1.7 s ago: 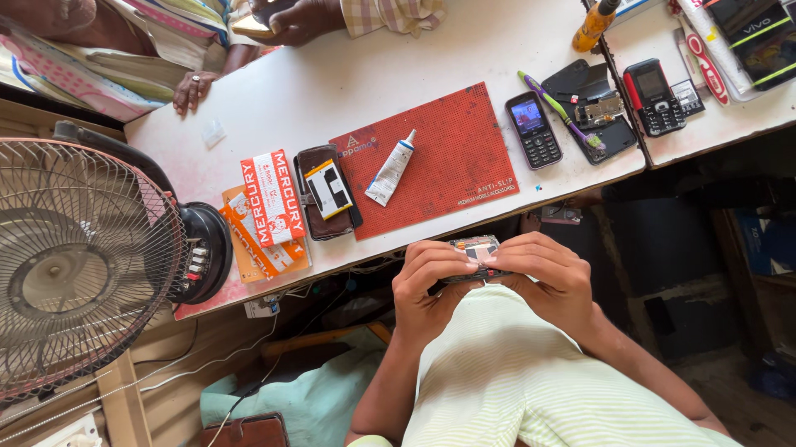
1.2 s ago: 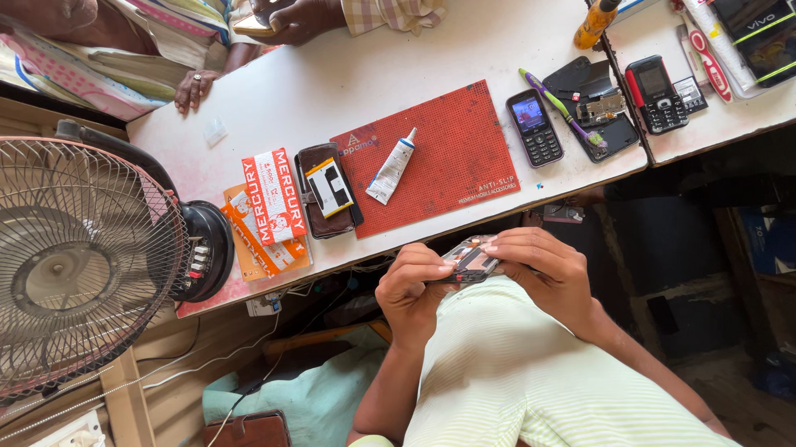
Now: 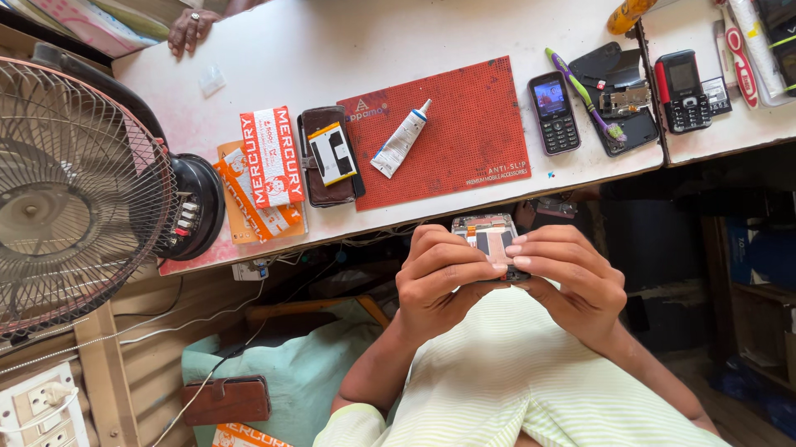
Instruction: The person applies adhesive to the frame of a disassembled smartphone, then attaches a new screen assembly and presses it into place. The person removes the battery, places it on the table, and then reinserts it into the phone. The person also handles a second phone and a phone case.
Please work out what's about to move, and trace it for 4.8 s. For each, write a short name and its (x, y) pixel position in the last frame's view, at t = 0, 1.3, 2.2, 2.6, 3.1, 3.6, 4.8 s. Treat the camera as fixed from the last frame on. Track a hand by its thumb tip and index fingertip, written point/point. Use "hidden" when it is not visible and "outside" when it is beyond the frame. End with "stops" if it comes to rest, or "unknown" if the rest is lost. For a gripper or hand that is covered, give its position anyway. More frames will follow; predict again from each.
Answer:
disassembled black smartphone: (489, 247) (473, 249) (478, 224) (486, 229) (462, 236) (471, 241) (469, 234)
left hand: (507, 289)/(498, 268) (462, 272)/(445, 253) (488, 273)/(493, 271) (451, 275)/(429, 196) (434, 203)/(446, 170) (461, 207)/(468, 174) (453, 197)/(458, 171)
right hand: (513, 282)/(521, 257) (496, 247)/(494, 227) (518, 233)/(503, 192) (523, 235)/(510, 198) (484, 241)/(484, 218) (474, 243)/(471, 228) (477, 247)/(473, 225)

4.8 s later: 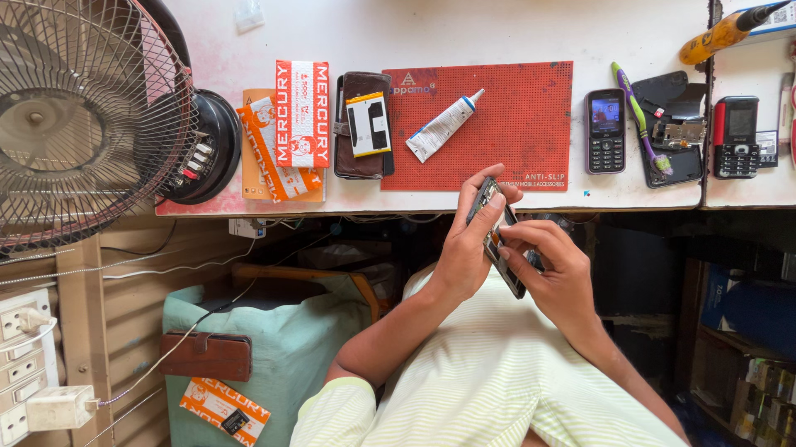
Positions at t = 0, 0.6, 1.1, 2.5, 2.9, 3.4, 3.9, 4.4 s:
disassembled black smartphone: (499, 237) (502, 251) (501, 246) (511, 255) (509, 264) (508, 273) stops
left hand: (493, 197)/(500, 170) (496, 199)/(505, 181) (493, 200)/(498, 179) (503, 199)/(501, 181) (506, 207)/(507, 185) (501, 250)/(507, 192) (506, 246)/(511, 193) (499, 252)/(512, 196)
right hand: (503, 251)/(504, 229) (499, 254)/(506, 233) (503, 256)/(505, 232) (514, 252)/(508, 233) (514, 263)/(514, 240) (517, 275)/(519, 254) (520, 275)/(522, 256) (515, 279)/(517, 260)

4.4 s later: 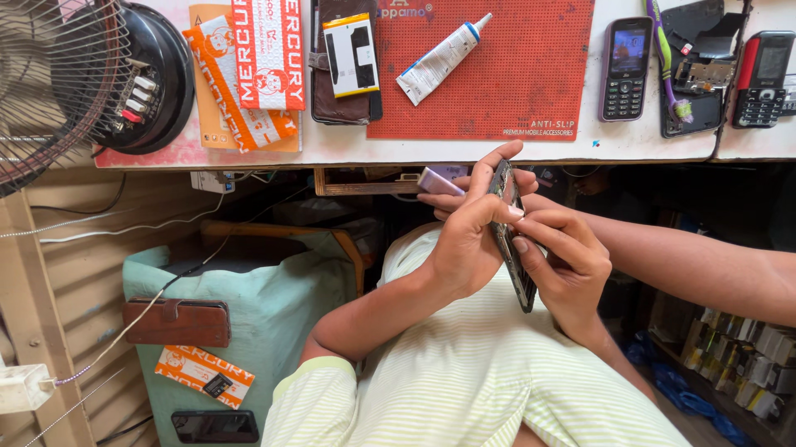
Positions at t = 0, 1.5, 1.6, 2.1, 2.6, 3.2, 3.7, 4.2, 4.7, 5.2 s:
disassembled black smartphone: (512, 236) (506, 232) (504, 231) (473, 194) (381, 191) (383, 190) (424, 176) (434, 170) (431, 174) (437, 179)
white phone battery with yellow edges: (351, 56) (351, 56) (351, 56) (351, 56) (350, 54) (391, 24) (440, 180) (448, 182) (442, 186) (444, 191)
left hand: (505, 211)/(519, 146) (489, 199)/(524, 141) (475, 196)/(519, 142) (446, 188)/(438, 157) (355, 197)/(343, 175) (355, 198)/(348, 175) (399, 184)/(397, 155) (409, 179)/(408, 149) (420, 185)/(412, 151) (422, 190)/(415, 157)
right hand: (517, 238)/(522, 219) (531, 227)/(533, 205) (549, 212)/(561, 187) (508, 207)/(502, 181) (339, 81)/(356, 28) (387, 20)/outside (452, 181)/(447, 141) (456, 183)/(462, 151) (457, 183)/(461, 157) (461, 193)/(466, 155)

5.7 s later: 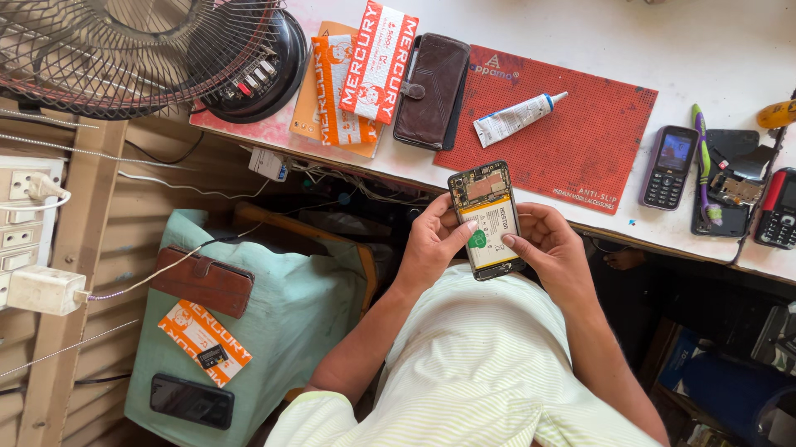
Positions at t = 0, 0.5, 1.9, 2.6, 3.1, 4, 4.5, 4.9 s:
disassembled black smartphone: (489, 221) (488, 220) (476, 221) (473, 222) (477, 221) (499, 216) (514, 234) (514, 235)
white phone battery with yellow edges: (491, 233) (490, 234) (479, 230) (484, 224) (561, 198) (575, 166) stops
left hand: (474, 225)/(474, 196) (473, 225)/(473, 196) (451, 193)/(486, 187) (445, 191)/(490, 193) (465, 208)/(488, 181) (476, 215)/(487, 159) (487, 229)/(510, 176) (489, 229)/(509, 177)
right hand: (506, 240)/(512, 210) (505, 240)/(512, 211) (484, 270)/(480, 238) (494, 273)/(473, 257) (577, 226)/(590, 219) (501, 263)/(516, 241) (517, 242)/(529, 224) (512, 247)/(527, 230)

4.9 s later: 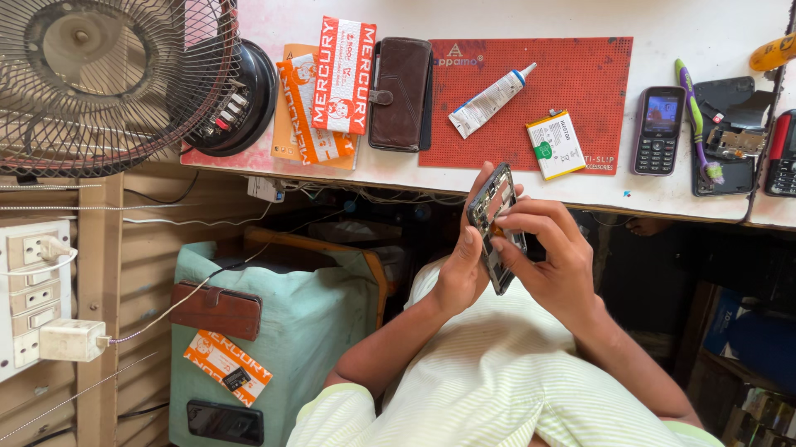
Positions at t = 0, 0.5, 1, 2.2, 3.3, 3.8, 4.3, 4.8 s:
left hand: (464, 227)/(485, 170) (471, 225)/(486, 169) (480, 222)/(484, 165) (477, 214)/(485, 166) (486, 228)/(477, 167) (487, 228)/(478, 166) (490, 229)/(486, 171) (459, 199)/(495, 183)
right hand: (496, 240)/(506, 222) (499, 240)/(507, 216) (501, 236)/(511, 212) (505, 233)/(511, 214) (507, 243)/(508, 220) (505, 242)/(508, 220) (507, 238)/(508, 220) (524, 222)/(531, 198)

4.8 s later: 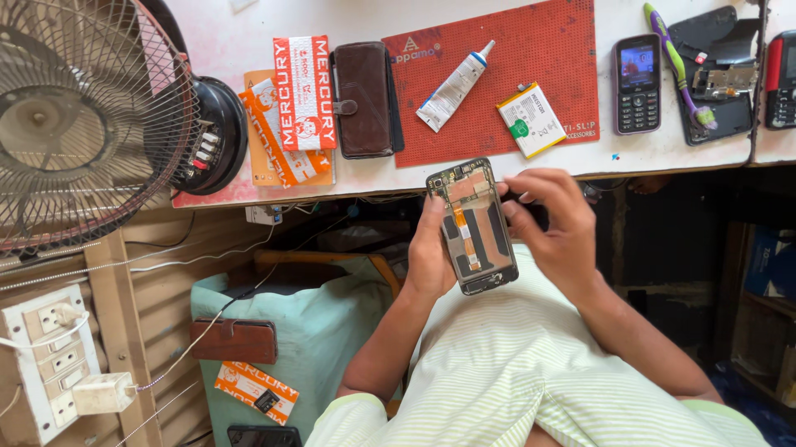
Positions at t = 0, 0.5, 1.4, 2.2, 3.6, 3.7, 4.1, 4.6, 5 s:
disassembled black smartphone: (471, 226) (461, 225) (464, 228) (470, 233) (465, 200) stops
white phone battery with yellow edges: (531, 120) (532, 119) (553, 148) (562, 164) (473, 223) (474, 221) (474, 213) stops
left hand: (437, 198)/(474, 173) (446, 203)/(460, 182) (447, 215)/(450, 186) (454, 216)/(459, 191) (445, 189)/(448, 170) (446, 187)/(449, 169) (446, 184)/(449, 167) (451, 185)/(453, 172) (459, 188)/(459, 176)
right hand: (508, 209)/(509, 184) (534, 135)/(561, 99) (548, 154)/(561, 137) (557, 169)/(570, 152) (490, 261)/(480, 216) (492, 257)/(480, 214) (487, 252)/(478, 209) (484, 247)/(482, 200) (485, 244)/(486, 201)

